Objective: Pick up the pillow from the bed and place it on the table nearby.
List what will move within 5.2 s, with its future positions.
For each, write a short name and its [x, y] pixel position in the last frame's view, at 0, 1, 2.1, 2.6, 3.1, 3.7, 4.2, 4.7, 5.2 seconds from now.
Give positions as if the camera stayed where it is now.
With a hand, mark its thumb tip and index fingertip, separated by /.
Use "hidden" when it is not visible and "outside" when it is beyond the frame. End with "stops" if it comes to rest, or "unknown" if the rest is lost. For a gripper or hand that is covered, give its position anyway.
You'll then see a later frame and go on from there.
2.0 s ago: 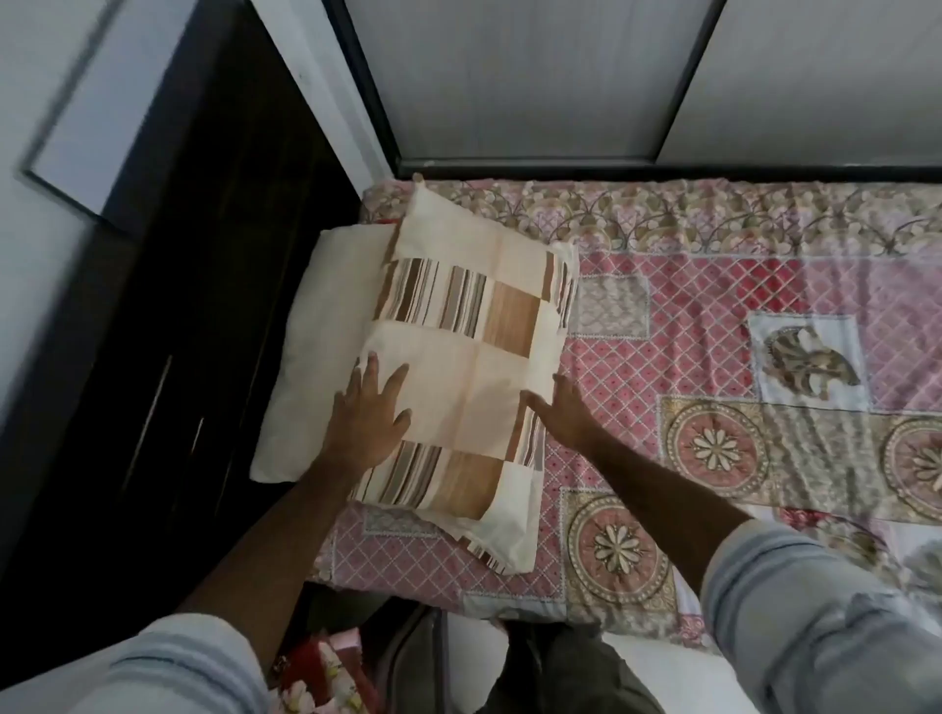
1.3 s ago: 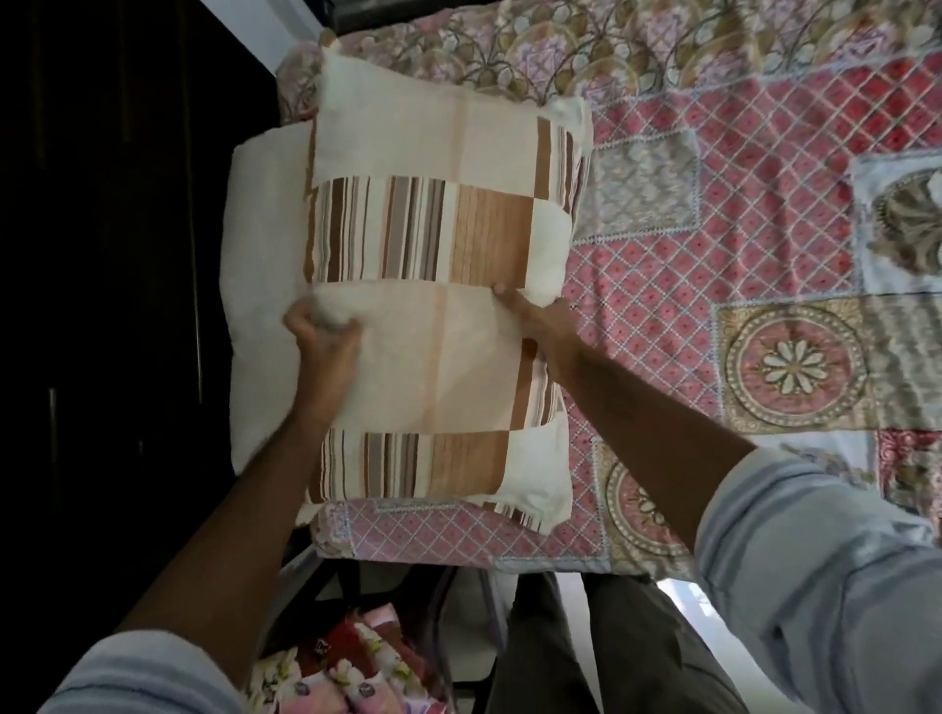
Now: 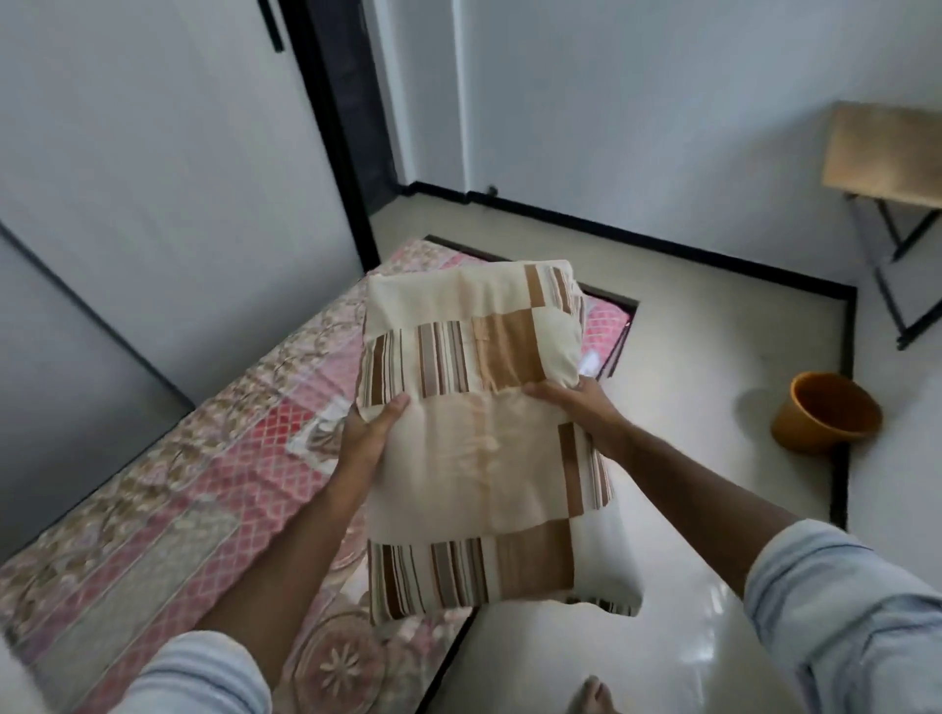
beige and brown striped pillow: [483, 442] [771, 183] outside outside outside stops
left hand: [410, 397]/[395, 397] [744, 118]/[712, 134] [935, 71]/[902, 59] [932, 118]/[923, 112] [850, 117]/[830, 112] [651, 166]/[616, 169] [579, 270]/[546, 293] [545, 416]/[521, 472] outside
right hand: [529, 389]/[540, 376] [839, 127]/[842, 136] outside outside [867, 94]/[867, 80] [671, 128]/[634, 126] [551, 240]/[510, 232] [476, 384]/[423, 390] [350, 643]/[255, 669]

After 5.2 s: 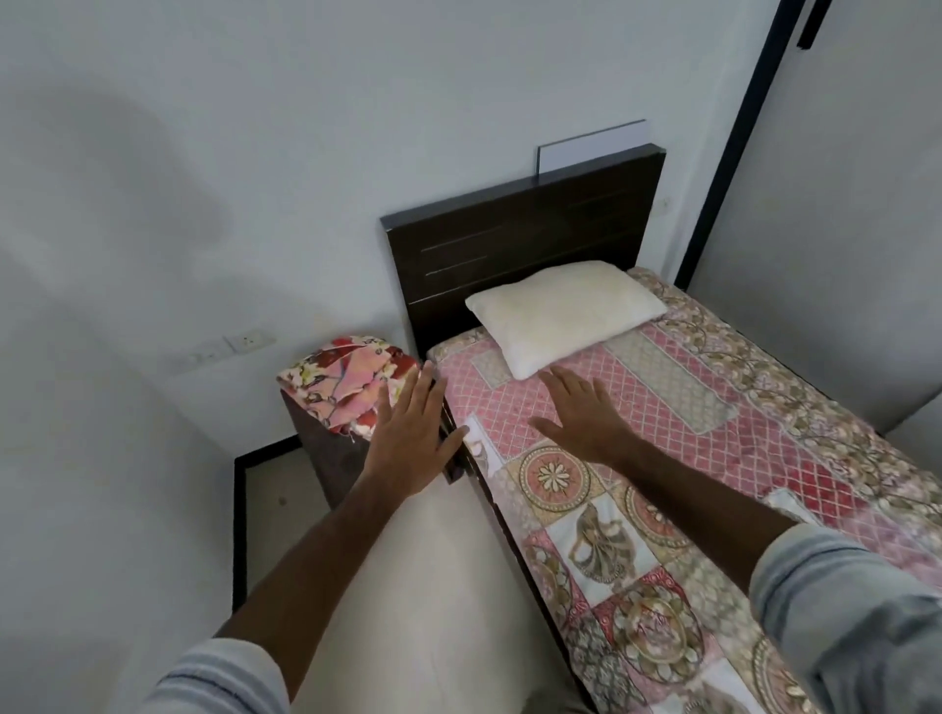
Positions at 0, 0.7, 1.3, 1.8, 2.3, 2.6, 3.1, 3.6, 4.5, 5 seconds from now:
plain white pillow: [564, 312] [564, 312] [561, 307] [538, 332] [536, 348] [552, 359] [673, 531] outside hidden hidden
left hand: [465, 423]/[441, 378] [495, 315]/[499, 282] [505, 341]/[528, 324] [508, 352]/[519, 353] [515, 324]/[511, 326] [542, 323]/[540, 316] [697, 458]/[719, 435] outside unknown
right hand: [532, 415]/[544, 368] [543, 301]/[566, 299] [556, 337]/[554, 339] [544, 369]/[549, 375] [562, 335]/[573, 349] [583, 357]/[597, 370] [707, 593]/[739, 611] unknown

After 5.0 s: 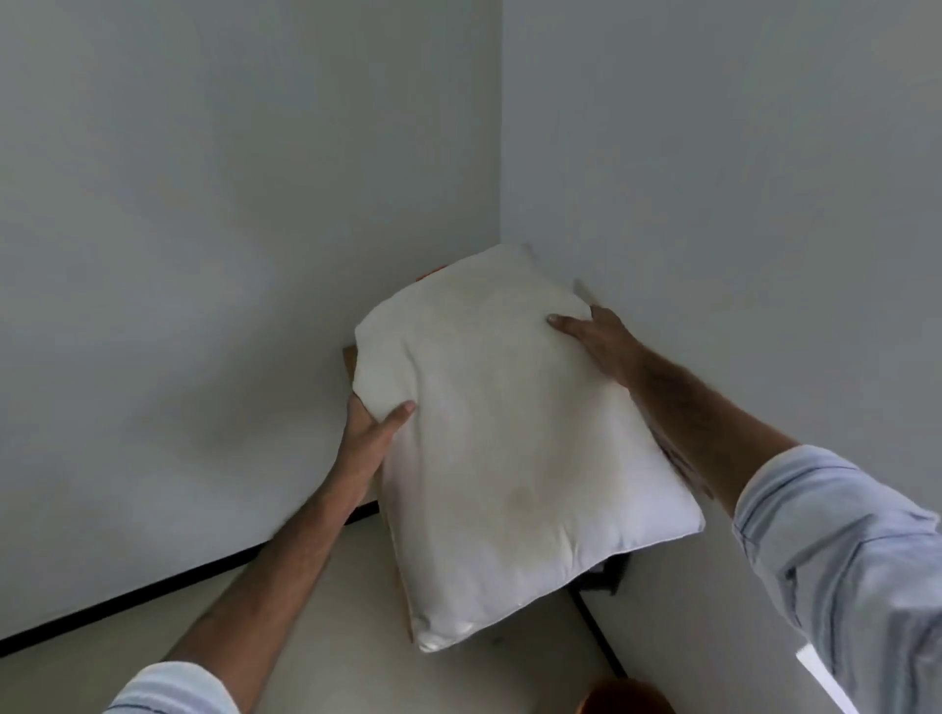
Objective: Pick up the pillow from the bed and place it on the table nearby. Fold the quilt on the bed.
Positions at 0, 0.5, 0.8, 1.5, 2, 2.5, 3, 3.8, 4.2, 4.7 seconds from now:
plain white pillow: [508, 442] [520, 392] [526, 390] hidden hidden hidden hidden hidden hidden hidden
left hand: [413, 403]/[384, 378] [475, 378]/[449, 352] [463, 382]/[443, 356] outside unknown
right hand: [549, 321]/[551, 322] [511, 352]/[522, 334] [510, 347]/[515, 326] outside unknown

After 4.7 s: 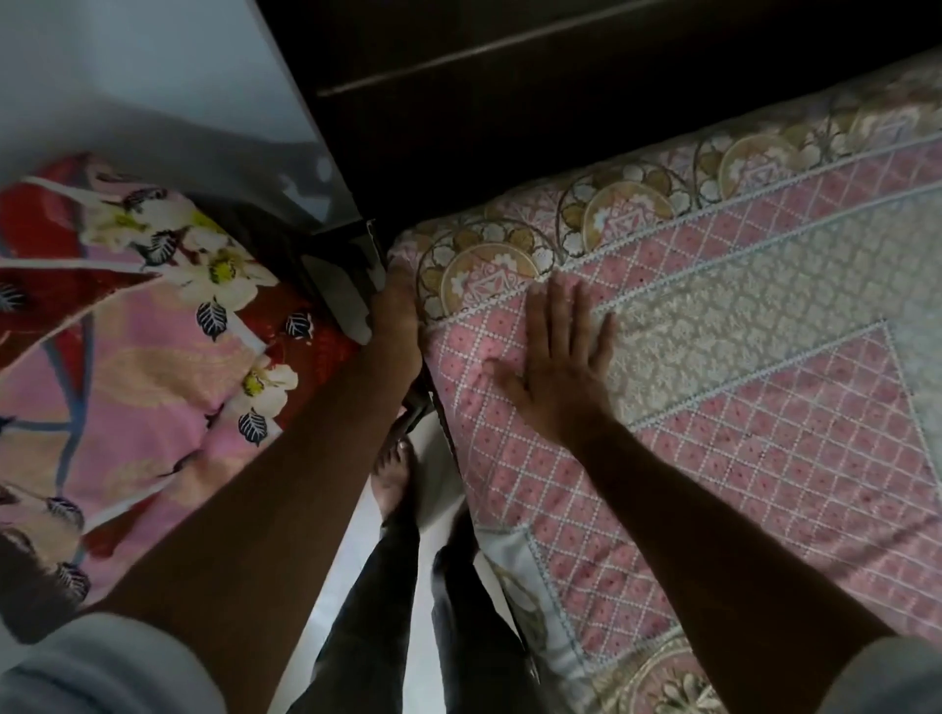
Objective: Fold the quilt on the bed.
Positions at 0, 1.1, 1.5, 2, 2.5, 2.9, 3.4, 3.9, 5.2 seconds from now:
pink patterned quilt: [721, 412] [740, 392] [775, 456] [808, 475] [798, 557] [815, 568] [752, 633] [752, 633] [802, 700]
left hand: [412, 252]/[424, 277] [669, 371]/[690, 348] [764, 340]/[746, 274] [762, 354]/[755, 273] [807, 380]/[851, 328] [799, 378]/[841, 330] [753, 416]/[780, 367] [550, 681]/[611, 630] outside
right hand: [491, 358]/[543, 289] [644, 218]/[632, 216] [720, 534]/[714, 524] [924, 248]/[916, 280] [906, 476]/[891, 492] outside [745, 603]/[796, 589] outside outside

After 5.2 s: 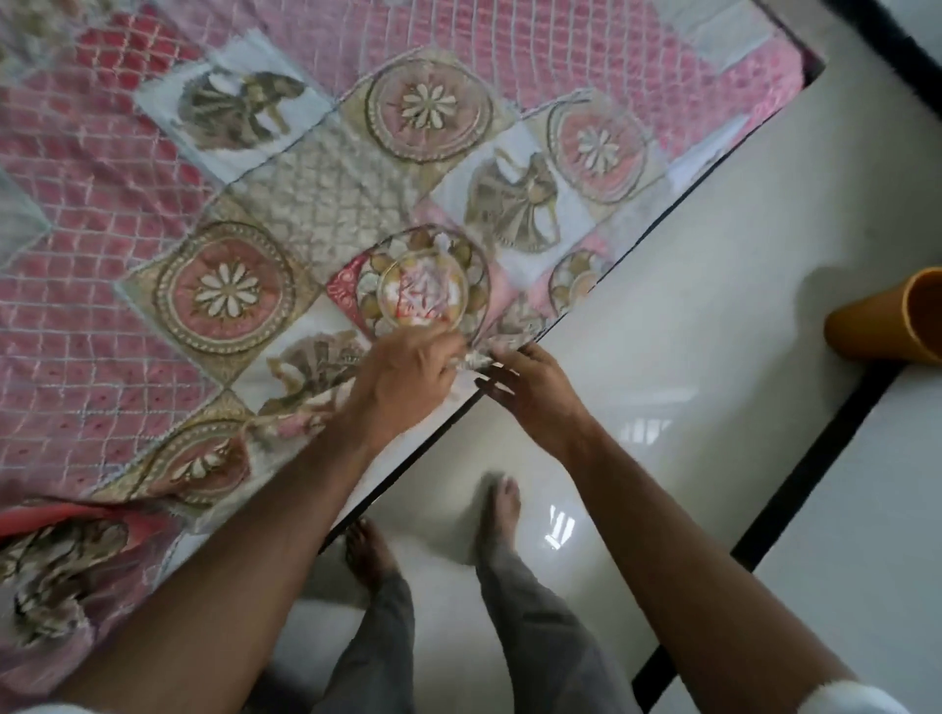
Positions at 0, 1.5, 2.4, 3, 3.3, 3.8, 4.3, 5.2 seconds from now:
pink patterned quilt: [339, 221] [451, 152] [469, 80] [435, 110] [444, 78] [470, 42] outside outside
left hand: [445, 357]/[452, 351] [612, 209]/[602, 214] outside outside outside outside outside outside
right hand: [494, 344]/[487, 344] [759, 86]/[755, 111] [810, 10]/[850, 9] outside outside outside outside outside

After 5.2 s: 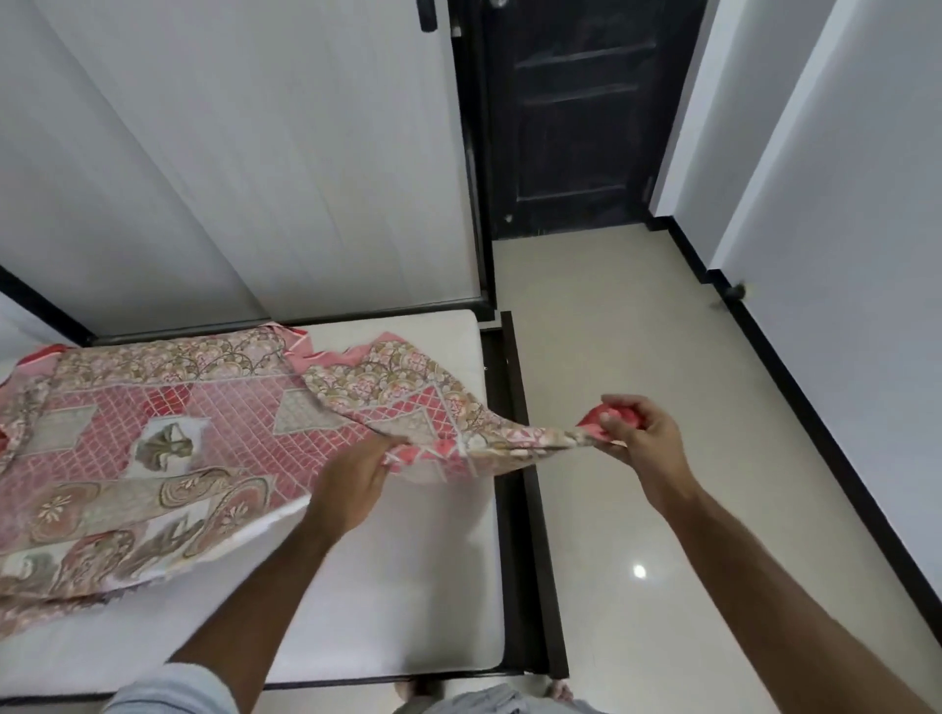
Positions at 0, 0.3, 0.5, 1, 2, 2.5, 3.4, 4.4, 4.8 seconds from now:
pink patterned quilt: [206, 449] [199, 447] [188, 450] [157, 475] [70, 492] [30, 511] outside outside outside
left hand: [388, 463]/[401, 439] [354, 421]/[364, 407] [362, 410]/[354, 431] [383, 500]/[396, 475] [212, 450]/[217, 447] [210, 439]/[221, 415] [81, 197]/[94, 194] [189, 312]/[175, 297] [151, 374]/[141, 369]
right hand: [605, 420]/[603, 406] [582, 415]/[578, 400] [572, 395]/[567, 372] [559, 319]/[541, 328] [505, 192]/[491, 213] [308, 144]/[312, 177] [151, 69]/[177, 110] [132, 118]/[135, 144] outside/[61, 26]

